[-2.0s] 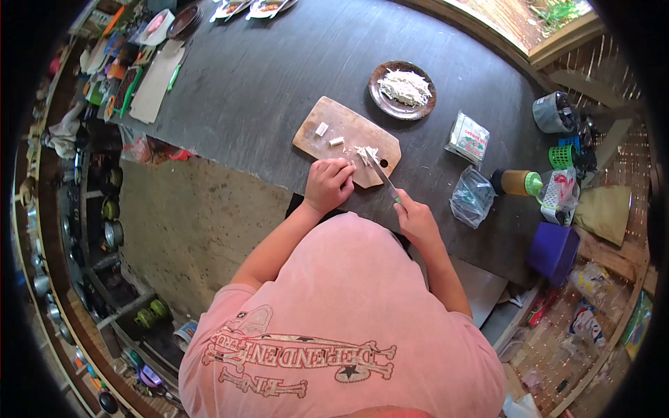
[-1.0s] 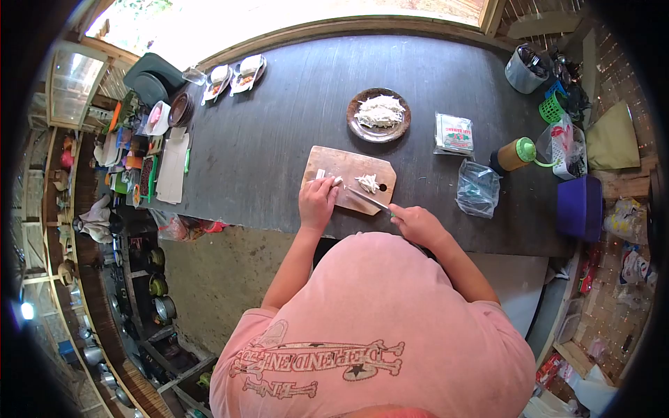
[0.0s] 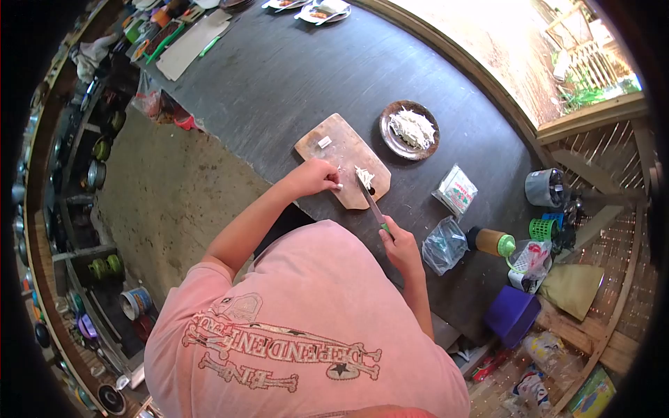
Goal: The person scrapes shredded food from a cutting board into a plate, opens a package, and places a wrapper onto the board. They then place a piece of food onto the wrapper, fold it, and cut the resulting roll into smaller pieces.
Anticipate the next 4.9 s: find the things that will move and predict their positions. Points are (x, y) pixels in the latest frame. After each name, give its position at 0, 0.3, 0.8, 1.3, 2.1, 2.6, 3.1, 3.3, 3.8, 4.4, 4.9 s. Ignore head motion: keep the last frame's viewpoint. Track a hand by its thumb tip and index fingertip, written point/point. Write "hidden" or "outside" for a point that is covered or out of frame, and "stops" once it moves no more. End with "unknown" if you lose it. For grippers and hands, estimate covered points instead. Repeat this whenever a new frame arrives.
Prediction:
green-handled knife: (373, 208) (371, 206) (359, 207) (359, 206) (357, 203) (359, 197) (356, 200) (356, 200) (354, 194) (363, 194) (362, 196)
right hand: (381, 229)/(384, 212) (376, 228)/(379, 211) (368, 233)/(371, 218) (367, 231)/(371, 215) (366, 230)/(369, 215) (364, 223)/(368, 206) (363, 226)/(367, 209) (363, 225)/(367, 210) (362, 218)/(366, 203) (372, 217)/(375, 203) (370, 218)/(374, 206)

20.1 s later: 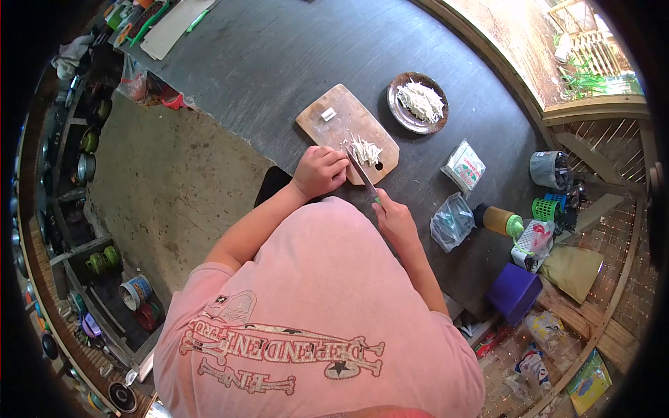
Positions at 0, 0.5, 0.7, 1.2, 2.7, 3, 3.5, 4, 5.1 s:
green-handled knife: (364, 177) (365, 178) (365, 179) (363, 176) (370, 177) (368, 175) (369, 171) (365, 171) (380, 163)
left hand: (343, 166)/(347, 161) (343, 167)/(346, 161) (343, 168)/(346, 162) (342, 168)/(345, 162) (341, 162)/(345, 156) (341, 163)/(344, 157) (344, 162)/(346, 156) (322, 145)/(330, 137) (309, 131)/(312, 121)

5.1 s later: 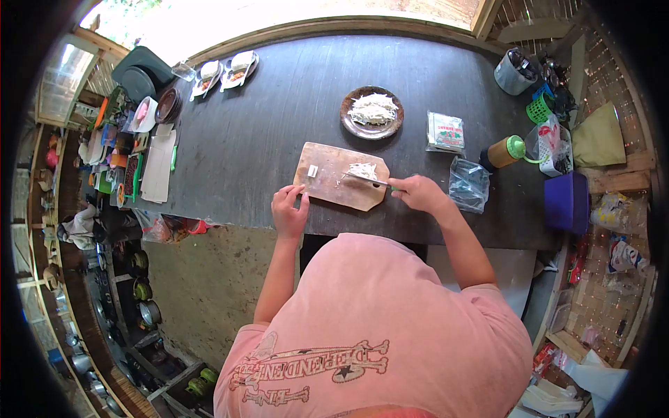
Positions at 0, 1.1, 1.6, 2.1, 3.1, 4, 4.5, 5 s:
green-handled knife: (374, 181) (369, 192) (360, 206) (353, 212) (339, 196) (340, 192) stops
small white rolled food piece: (313, 171) (320, 171) (322, 162) (332, 174) stops
left hand: (304, 193)/(301, 185) (314, 171)/(315, 170) (313, 164)/(316, 163) (319, 172)/(327, 172) stops
right hand: (394, 192)/(388, 181) (382, 210)/(380, 193) (363, 226)/(369, 210) (350, 234)/(359, 221) (341, 221)/(350, 209) (343, 215)/(351, 203) stops

